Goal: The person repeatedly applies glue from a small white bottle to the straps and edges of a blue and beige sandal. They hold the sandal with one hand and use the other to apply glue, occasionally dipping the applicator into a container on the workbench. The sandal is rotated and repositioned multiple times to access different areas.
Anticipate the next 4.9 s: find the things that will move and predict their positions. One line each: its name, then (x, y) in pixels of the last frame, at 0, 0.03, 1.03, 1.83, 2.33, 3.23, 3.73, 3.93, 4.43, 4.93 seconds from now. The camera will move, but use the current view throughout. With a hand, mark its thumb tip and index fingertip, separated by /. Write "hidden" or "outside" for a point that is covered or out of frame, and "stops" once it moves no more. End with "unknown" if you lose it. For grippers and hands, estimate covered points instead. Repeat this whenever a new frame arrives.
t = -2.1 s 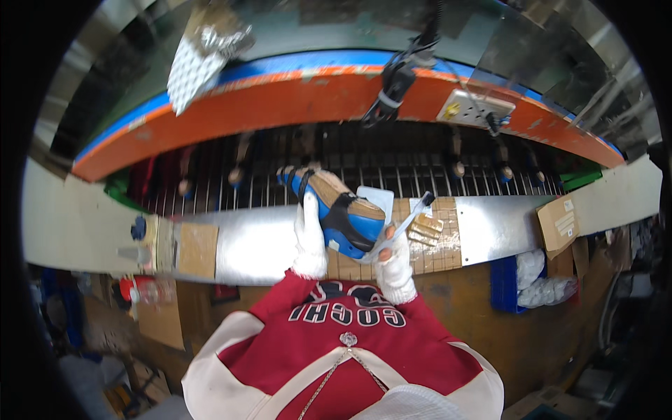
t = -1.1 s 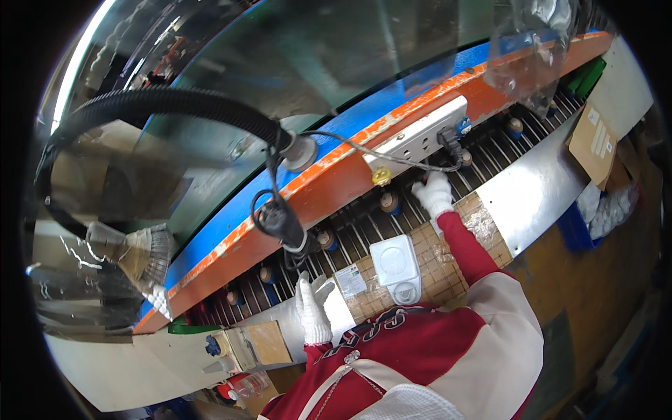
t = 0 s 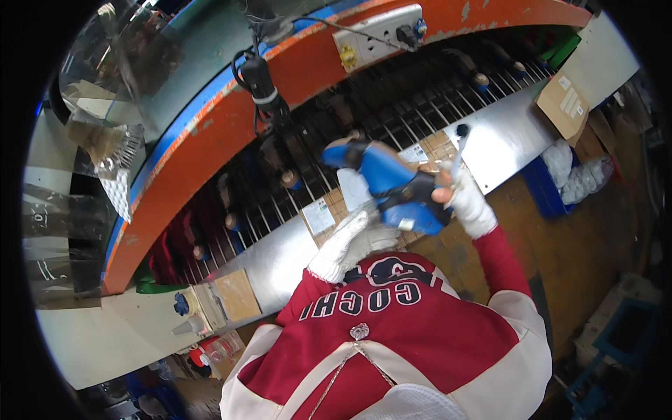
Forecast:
blue and beige sandal with black straps: (388, 184) (382, 198) (215, 293) (312, 258) (317, 257) (314, 251) (314, 252) (313, 248) (306, 245) (293, 253)
white glue brush with black bristles: (458, 155) (452, 164) (385, 217) (378, 200) (341, 222) (345, 217) (344, 222) (351, 222) (362, 240) (353, 235)
left hand: (355, 210)/(374, 199) (359, 219)/(379, 206) (233, 297)/(203, 292) (310, 251)/(288, 246) (321, 256)/(299, 258) (315, 250)/(299, 247) (312, 248)/(299, 247) (310, 247)/(299, 246) (307, 241)/(286, 241) (299, 243)/(270, 251)
right hand: (436, 183)/(434, 155) (430, 200)/(427, 171) (403, 221)/(404, 216) (404, 209)/(404, 205) (363, 236)/(362, 225) (376, 217)/(368, 207) (377, 221)/(374, 213) (379, 225)/(379, 211) (383, 245)/(384, 231) (371, 249)/(372, 242)

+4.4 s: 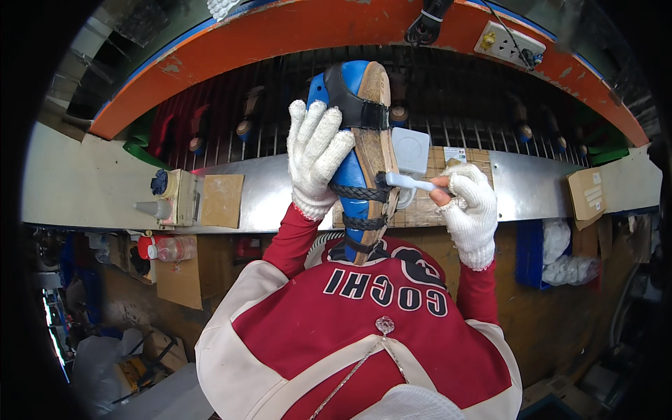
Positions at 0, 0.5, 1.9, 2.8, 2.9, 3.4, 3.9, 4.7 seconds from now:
blue and beige sandal with black straps: (361, 157) (347, 156) (343, 156) (343, 151) (342, 150) (370, 163) (372, 169) (374, 196)
white glue brush with black bristles: (411, 183) (401, 176) (396, 181) (399, 178) (400, 180) (395, 169) (391, 155) (403, 171)
left hand: (359, 157)/(352, 139) (353, 154)/(331, 139) (341, 149)/(324, 125) (339, 149)/(323, 120) (340, 147)/(322, 120) (363, 172)/(347, 143) (376, 231)/(382, 175) (368, 248)/(393, 210)
right hand: (428, 195)/(434, 184) (414, 195)/(414, 193) (411, 199)/(415, 195) (414, 198)/(419, 191) (411, 198)/(416, 189) (402, 181)/(406, 169) (399, 166)/(402, 152) (419, 175)/(425, 166)

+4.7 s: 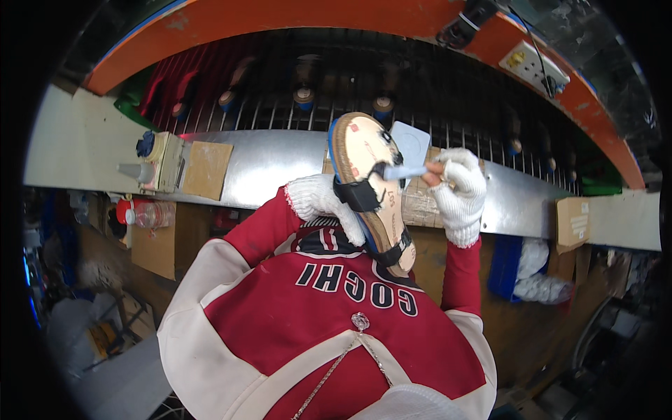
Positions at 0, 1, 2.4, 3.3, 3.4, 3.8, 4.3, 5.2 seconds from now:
blue and beige sandal with black straps: (371, 191) (294, 182) (353, 170) (355, 175) (358, 174) (368, 167) (357, 162) (343, 163)
white glue brush with black bristles: (405, 171) (397, 191) (391, 134) (392, 172) (394, 179) (405, 198) (407, 210) (392, 210)
left hand: (357, 244)/(387, 209) (286, 161)/(323, 167) (356, 184)/(352, 135) (333, 161)/(356, 135) (335, 158)/(358, 134) (349, 150)/(370, 127) (342, 137)/(357, 124) (329, 133)/(344, 128)
right hand: (420, 178)/(429, 170) (409, 203)/(413, 200) (412, 156)/(420, 148) (413, 185)/(420, 173) (414, 192)/(422, 181) (429, 200)/(440, 193) (422, 223)/(427, 214) (408, 223)/(414, 212)

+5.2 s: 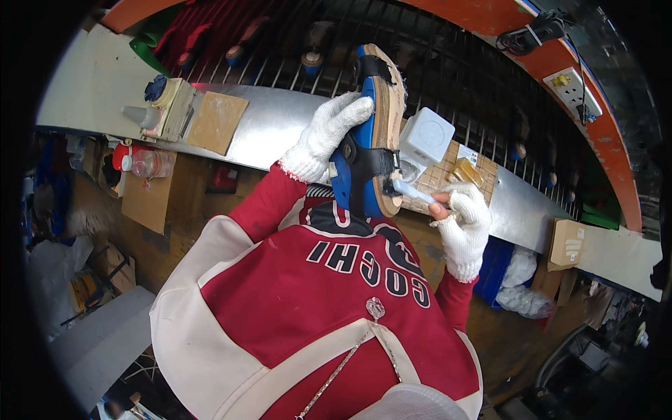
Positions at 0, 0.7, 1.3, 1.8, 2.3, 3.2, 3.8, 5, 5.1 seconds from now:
blue and beige sandal with black straps: (374, 134) (377, 141) (390, 167) (386, 201) (384, 187) (378, 144) (335, 107) (466, 119) (468, 117)
white glue brush with black bristles: (414, 192) (421, 185) (423, 175) (415, 187) (435, 181) (428, 129) (437, 128) (505, 147) (505, 139)
left hand: (370, 101)/(379, 100) (372, 97)/(387, 103) (403, 127)/(420, 134) (398, 166)/(429, 195) (402, 145)/(436, 191) (366, 106)/(377, 111) (324, 104)/(310, 86) (383, 74)/(371, 68) (373, 75)/(363, 71)
right hand: (428, 208)/(435, 198) (435, 200)/(446, 187) (433, 181)/(442, 168) (434, 189)/(440, 173) (453, 194)/(463, 184) (436, 149)/(428, 154) (384, 143)/(414, 142) (479, 125)/(489, 136) (475, 117)/(491, 126)

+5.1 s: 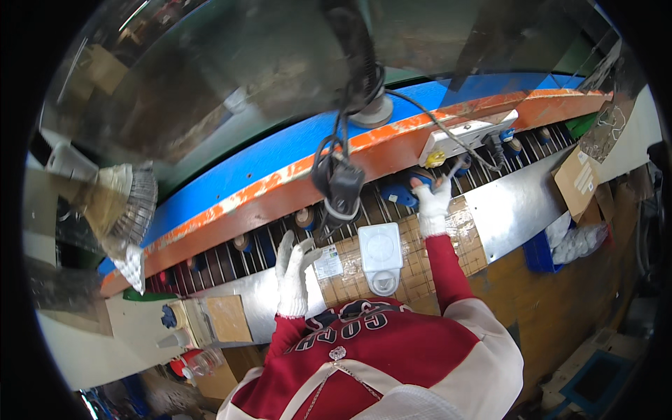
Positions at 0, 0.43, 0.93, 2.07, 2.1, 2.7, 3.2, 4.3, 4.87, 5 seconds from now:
blue and beige sandal with black straps: (404, 189) hidden hidden (362, 190) stops
blue and beige sandal with black straps: (462, 163) hidden hidden (351, 292) (347, 294) (218, 352) (225, 339) (356, 270) (365, 271) (365, 272)
white glue brush with black bristles: (453, 171) hidden hidden (435, 262) (433, 262) (399, 274) (396, 272) (379, 321) (366, 289) (365, 285)
left hand: (297, 249)/(292, 235) (289, 263)/(283, 251) (293, 263)/(280, 250) (344, 320)/(353, 287) (338, 322)/(348, 290) (237, 374)/(222, 346) (265, 352)/(242, 329) (342, 321)/(324, 340) (354, 333)/(319, 316) (353, 333)/(321, 319)
right hand: (411, 180)/(432, 167) (410, 165)/(424, 155) (453, 157)/(460, 159) (421, 293)/(416, 286) (428, 285)/(422, 283) (413, 281)/(417, 278) (410, 283)/(412, 277) (400, 331)/(402, 323) (389, 304)/(394, 295) (391, 300)/(396, 292)

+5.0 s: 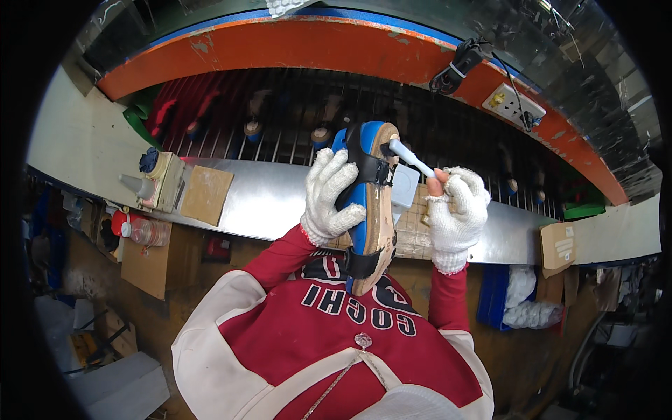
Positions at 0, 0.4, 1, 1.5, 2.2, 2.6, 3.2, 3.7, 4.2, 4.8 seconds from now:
blue and beige sandal with black straps: (370, 204) (366, 199) (366, 184) (372, 182) (365, 184) (360, 184) (359, 187) (354, 182) (362, 183) (375, 186)
white glue brush with black bristles: (413, 160) (406, 183) (400, 210) (417, 192) (405, 202) (399, 220) (396, 218) (399, 196) (401, 201) (402, 171)
left hand: (366, 216)/(356, 174) (365, 213)/(362, 185) (367, 184)/(364, 172) (375, 175)/(365, 162) (365, 177)/(364, 157) (359, 177)/(357, 151) (353, 177)/(350, 145) (348, 175)/(346, 143) (352, 180)/(349, 139) (371, 241)/(375, 184)
right hand: (425, 185)/(436, 176) (420, 198)/(429, 188) (413, 222)/(424, 209) (424, 214)/(429, 208) (415, 222)/(421, 216) (408, 231)/(414, 222) (406, 237)/(407, 235) (408, 216)/(418, 209) (405, 214)/(413, 205) (407, 183)/(415, 172)

